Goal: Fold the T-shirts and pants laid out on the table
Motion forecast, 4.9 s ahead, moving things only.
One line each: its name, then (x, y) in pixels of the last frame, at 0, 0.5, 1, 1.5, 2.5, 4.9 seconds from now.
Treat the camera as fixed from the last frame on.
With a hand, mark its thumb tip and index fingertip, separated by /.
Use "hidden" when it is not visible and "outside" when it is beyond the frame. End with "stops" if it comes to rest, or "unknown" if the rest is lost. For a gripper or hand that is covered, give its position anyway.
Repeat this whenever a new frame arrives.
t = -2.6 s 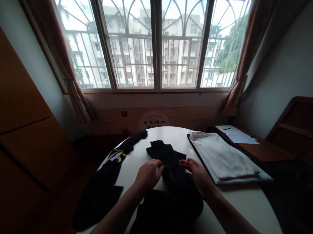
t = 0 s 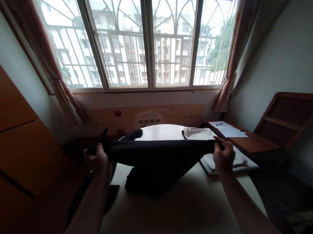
black Nike T-shirt: (159, 164) (161, 168) (178, 178) (175, 176) (197, 198) hidden
left hand: (100, 144)/(94, 146) (130, 149)/(128, 144) (174, 188)/(179, 188) (164, 178)/(169, 168) (168, 177)/(171, 166) unknown
right hand: (216, 142)/(214, 137) (207, 145)/(205, 139) (183, 155)/(181, 153) (166, 215)/(164, 197) (197, 159)/(191, 160) unknown

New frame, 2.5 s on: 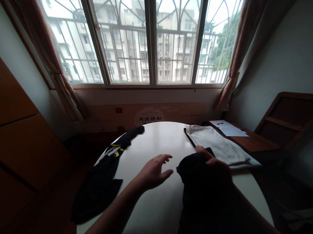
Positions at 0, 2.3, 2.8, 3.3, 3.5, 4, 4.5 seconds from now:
black Nike T-shirt: (203, 192) hidden hidden (176, 175) (170, 170) (171, 172) (169, 170)

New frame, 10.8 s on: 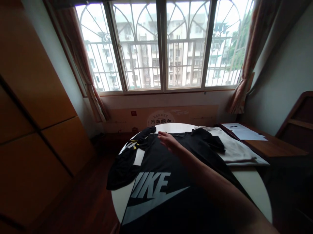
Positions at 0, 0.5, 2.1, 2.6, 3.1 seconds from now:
black Nike T-shirt: (179, 177) (179, 177) (184, 170) stops

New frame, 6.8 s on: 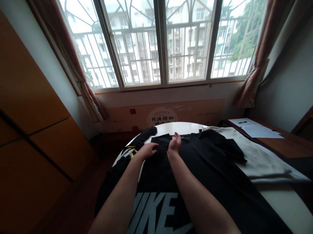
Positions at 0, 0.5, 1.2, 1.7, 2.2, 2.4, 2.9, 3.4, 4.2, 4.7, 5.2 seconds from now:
left hand: (156, 151)/(159, 146) (163, 159)/(159, 146) (166, 154)/(164, 145) (166, 144)/(165, 142) (159, 136)/(159, 134) (146, 138)/(148, 138) (149, 160)/(151, 156) (146, 160)/(149, 161) (155, 157)/(157, 155) (162, 162)/(159, 151) (162, 161)/(159, 150)
right hand: (173, 137)/(175, 133) (166, 141)/(166, 135) (182, 138)/(180, 136) (185, 137)/(182, 134) (184, 135)/(180, 131) (174, 132)/(172, 128) (159, 146)/(156, 140) (156, 152)/(154, 147) (159, 148)/(154, 145) (160, 147)/(163, 141) (167, 141)/(168, 135)

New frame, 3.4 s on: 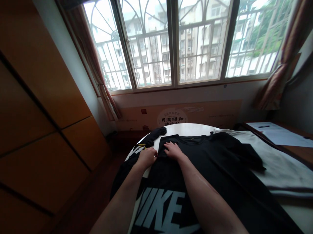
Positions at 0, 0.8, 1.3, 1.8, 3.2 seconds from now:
black Nike T-shirt: (195, 185) (195, 185) (195, 186) (195, 186) (203, 185)
left hand: (155, 157)/(158, 158) (164, 155)/(166, 153) (170, 160)/(168, 150) (170, 159)/(167, 149) (197, 142)/(195, 133)
right hand: (165, 151)/(163, 145) (168, 147)/(163, 143) (169, 146)/(172, 141) (175, 140)/(177, 134) (247, 147)/(248, 146)

